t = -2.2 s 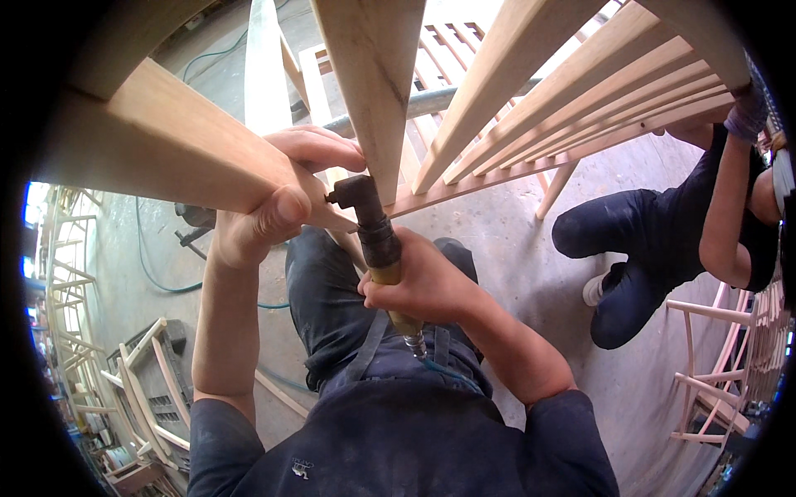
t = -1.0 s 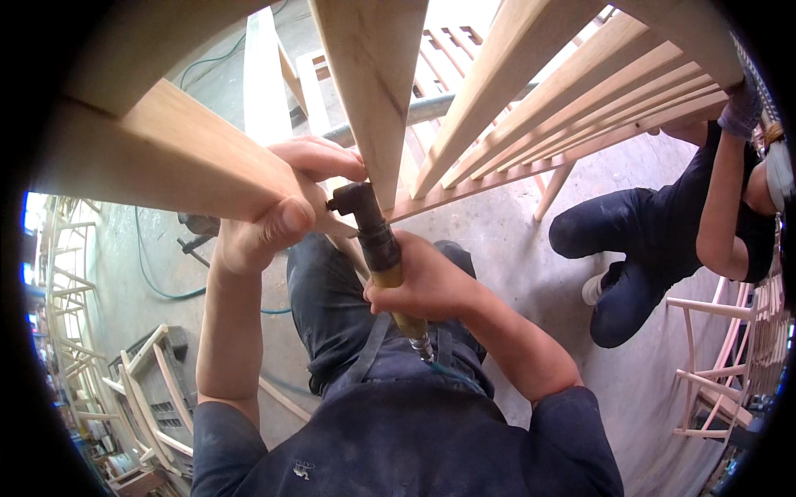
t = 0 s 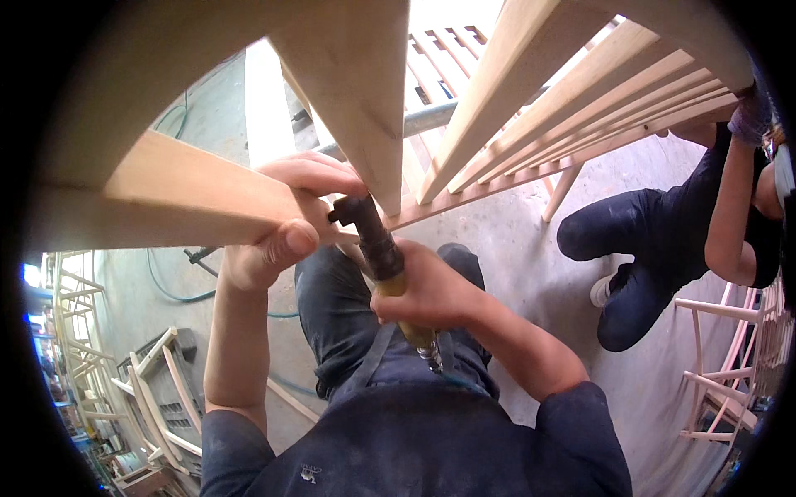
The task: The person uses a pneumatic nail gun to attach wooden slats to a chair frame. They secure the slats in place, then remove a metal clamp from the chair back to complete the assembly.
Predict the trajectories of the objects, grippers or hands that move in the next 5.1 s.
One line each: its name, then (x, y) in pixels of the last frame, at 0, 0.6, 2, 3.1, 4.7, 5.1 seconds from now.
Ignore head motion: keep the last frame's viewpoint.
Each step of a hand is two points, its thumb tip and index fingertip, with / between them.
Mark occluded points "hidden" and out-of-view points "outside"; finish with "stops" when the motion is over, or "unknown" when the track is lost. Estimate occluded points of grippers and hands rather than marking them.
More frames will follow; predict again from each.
yellow and black pneumatic angle screwdriver: (387, 267) (385, 269) (385, 268) (388, 257) (488, 395) (474, 408)
left hand: (312, 249)/(355, 188) (311, 251)/(353, 188) (311, 249)/(352, 187) (298, 249)/(306, 158) (260, 185)/(261, 161) (428, 273)/(405, 231)
right hand: (381, 301)/(377, 272) (381, 302)/(373, 272) (381, 299)/(374, 270) (382, 289)/(386, 261) (487, 383)/(491, 384) (477, 403)/(485, 409)

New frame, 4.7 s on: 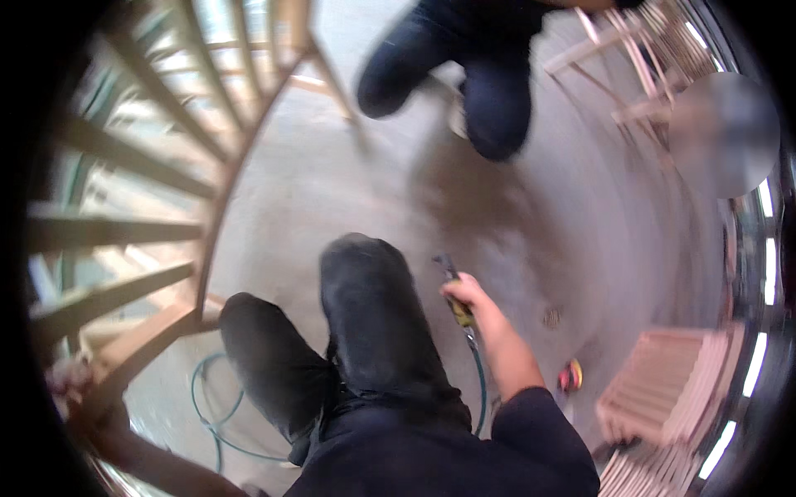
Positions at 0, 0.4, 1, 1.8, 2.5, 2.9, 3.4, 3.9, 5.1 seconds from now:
yellow and black pneumatic angle screwdriver: (458, 299) (463, 317) (479, 325) (479, 325) (544, 288) (598, 236) (484, 51) (446, 34) (432, 16)
small brass screw: hidden hidden (538, 332) (509, 328) hidden hidden hidden hidden (396, 45)
left hand: (93, 375)/(78, 361) (130, 351)/(111, 328) (165, 284)/(144, 274) (112, 305)/(99, 295) unknown
right hand: (444, 292)/(450, 288) (460, 312)/(473, 308) (527, 333)/(530, 333) (510, 332)/(511, 328) (549, 269)/(532, 274) (613, 216)/(572, 225) (497, 29)/(468, 70) (447, 44)/(427, 52) (438, 21)/(411, 31)

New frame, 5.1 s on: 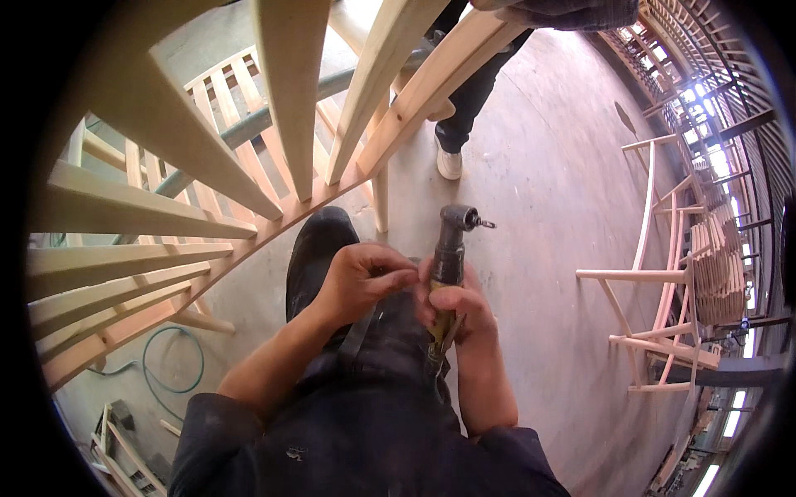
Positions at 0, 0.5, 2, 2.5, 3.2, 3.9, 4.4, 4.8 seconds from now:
yellow and black pneumatic angle screwdriver: (446, 283) (421, 283) (452, 319) (447, 322) (445, 320) (443, 319) stops
left hand: (410, 277)/(413, 270) (398, 282)/(391, 281) (401, 124)/(397, 119) stops
right hand: (442, 298)/(426, 279) (411, 293)/(405, 267) (437, 331)/(439, 313) (434, 334)/(436, 316) (432, 333)/(433, 315) stops

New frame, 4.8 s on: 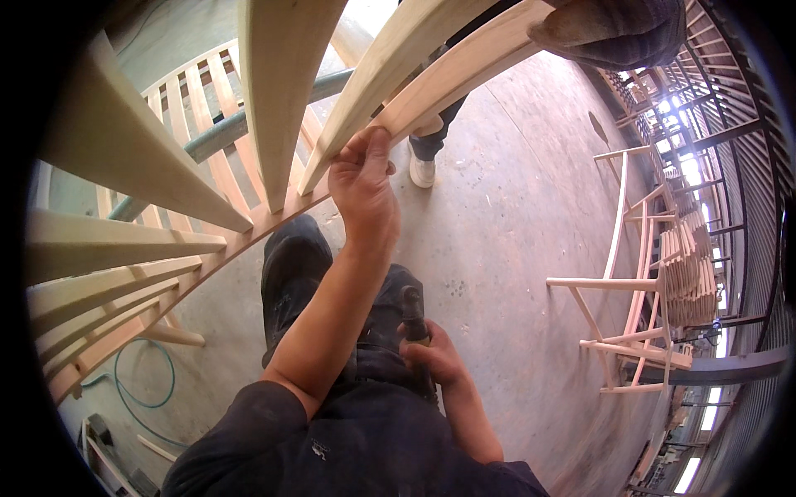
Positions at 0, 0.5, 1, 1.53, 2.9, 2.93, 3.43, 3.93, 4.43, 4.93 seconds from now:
yellow and black pneumatic angle screwdriver: (415, 333) (416, 334) (417, 333) (427, 335) (424, 333) (425, 334) (445, 300) (402, 272) (390, 269) (401, 218)
right hand: (404, 349)/(403, 329) (404, 349)/(404, 330) (405, 350)/(405, 331) (415, 350)/(411, 331) (412, 344)/(406, 326) (412, 345)/(405, 327) (444, 301)/(415, 290) (414, 264)/(372, 266) (421, 253)/(369, 259) (439, 250)/(428, 267)

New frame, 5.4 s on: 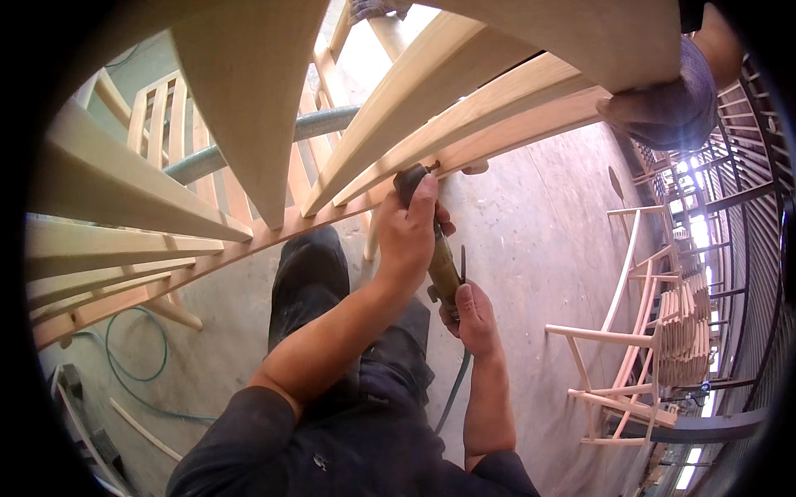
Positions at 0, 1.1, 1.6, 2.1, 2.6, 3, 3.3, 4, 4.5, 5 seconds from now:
yellow and black pneumatic angle screwdriver: (437, 248) (434, 241) (433, 242) (431, 242) (413, 242) (403, 253) (399, 263) (414, 249) (427, 249) (427, 243)
left hand: (429, 176)/(433, 195) (460, 243)/(457, 238) (458, 251)/(455, 245) (456, 251)/(453, 244) (444, 250)/(439, 249) (427, 260)/(419, 262) (431, 265)/(420, 267) (442, 250)/(437, 256) (450, 239)/(453, 240) (451, 243)/(450, 238)
right hand: (463, 285)/(443, 297) (453, 295)/(442, 303) (451, 298)/(440, 306) (451, 297)/(441, 304) (432, 303)/(433, 300) (441, 317)/(413, 313) (435, 329)/(408, 319) (447, 302)/(424, 315) (447, 313)/(429, 305) (424, 311)/(431, 307)

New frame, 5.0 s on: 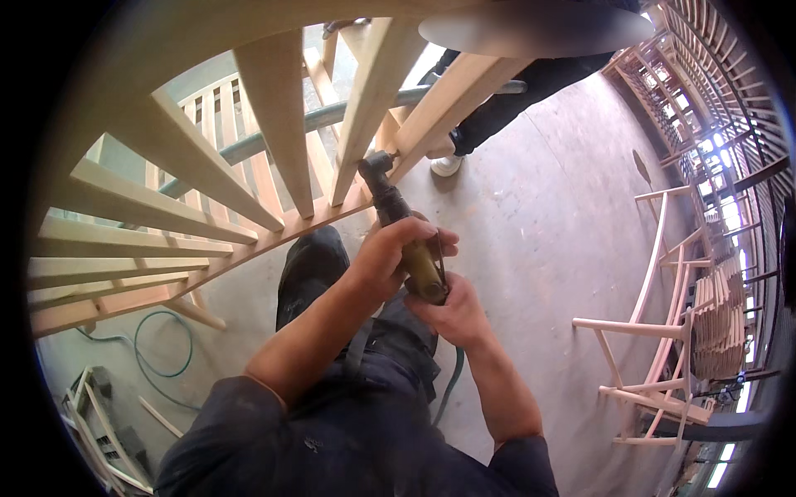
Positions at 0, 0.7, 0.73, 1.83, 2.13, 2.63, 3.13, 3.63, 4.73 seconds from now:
yellow and black pneumatic angle screwdriver: (405, 232) (407, 232) (407, 231) (402, 229) (402, 229) (398, 228) stops
left hand: (424, 229)/(426, 225) (430, 231)/(428, 227) (430, 231)/(428, 227) (424, 232)/(421, 230) (422, 230)/(419, 233) (418, 232)/(418, 231) (411, 227)/(412, 227) (414, 233)/(412, 233) (415, 231)/(414, 226)
right hand: (409, 300)/(419, 297) (413, 295)/(421, 289) (413, 295)/(421, 289) (402, 292)/(414, 286) (401, 291)/(412, 284) (394, 293)/(409, 288) (381, 294)/(395, 286) (390, 297)/(406, 286) (393, 294)/(405, 287)

